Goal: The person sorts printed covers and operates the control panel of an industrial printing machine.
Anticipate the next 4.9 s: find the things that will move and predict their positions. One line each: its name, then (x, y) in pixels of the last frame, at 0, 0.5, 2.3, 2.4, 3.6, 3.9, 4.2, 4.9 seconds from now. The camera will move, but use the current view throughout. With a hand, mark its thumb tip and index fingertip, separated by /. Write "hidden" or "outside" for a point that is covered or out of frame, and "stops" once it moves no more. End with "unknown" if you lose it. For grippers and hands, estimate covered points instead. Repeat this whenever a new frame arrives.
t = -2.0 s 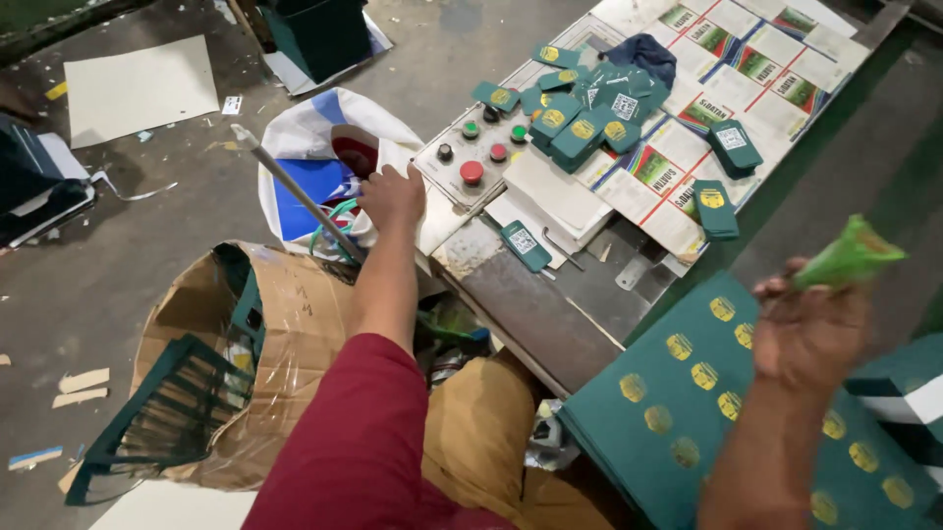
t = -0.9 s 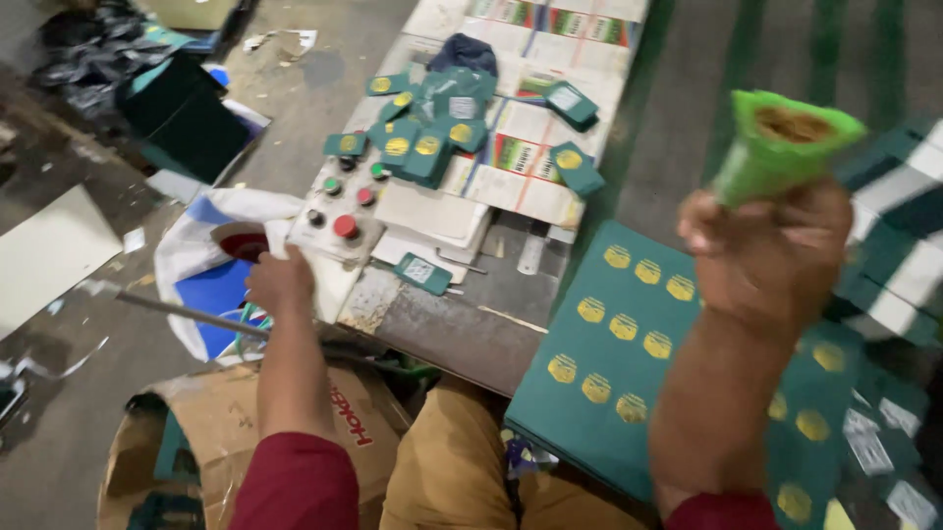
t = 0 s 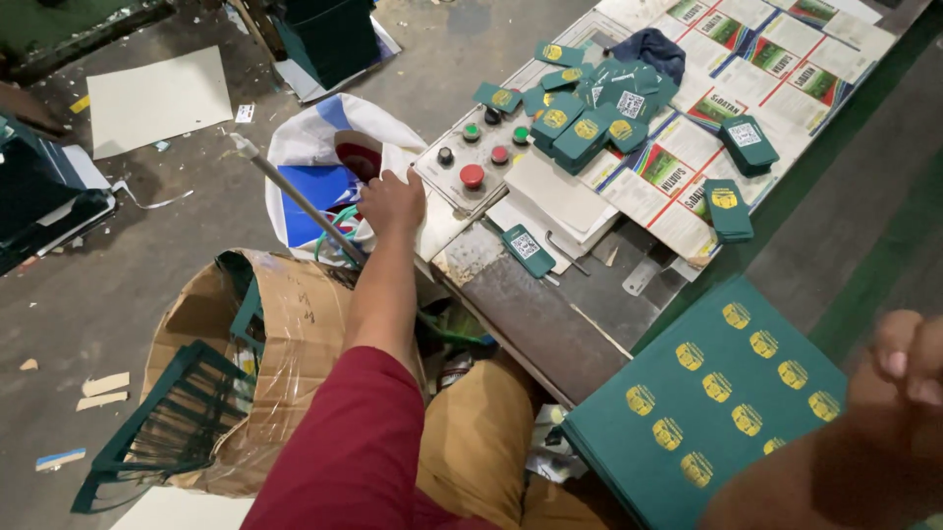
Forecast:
green rolled pancake snack in clear wrap: hidden hidden outside outside (919, 359) (920, 348) (811, 395) (800, 478)
right hand: (932, 379)/(917, 406) outside (894, 404)/(909, 363) outside/(924, 345) (894, 378)/(928, 323) (860, 382)/(871, 341) (773, 419)/(797, 347) (765, 457)/(784, 403)

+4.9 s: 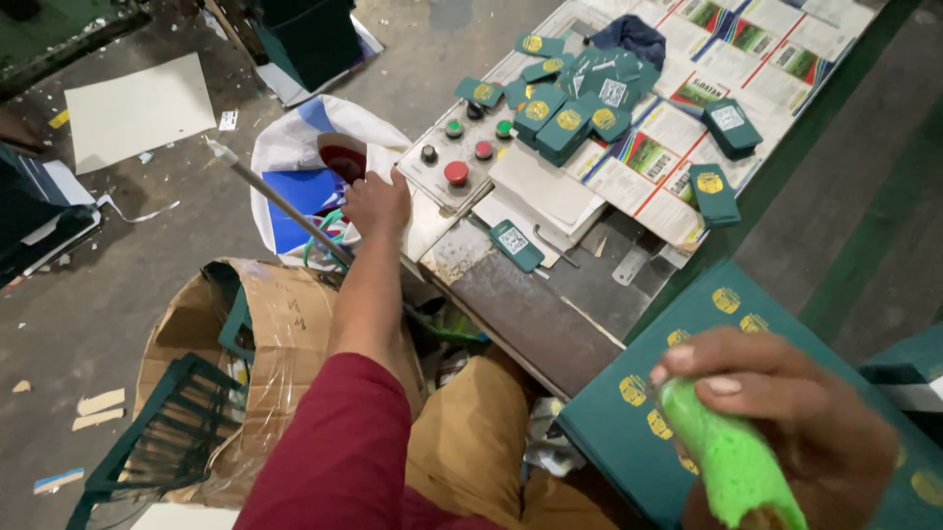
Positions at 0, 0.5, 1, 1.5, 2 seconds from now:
green rolled pancake snack in clear wrap: (734, 464) (763, 499) (735, 519) outside outside
right hand: (702, 444)/(720, 389) (749, 513)/(774, 440) outside outside outside

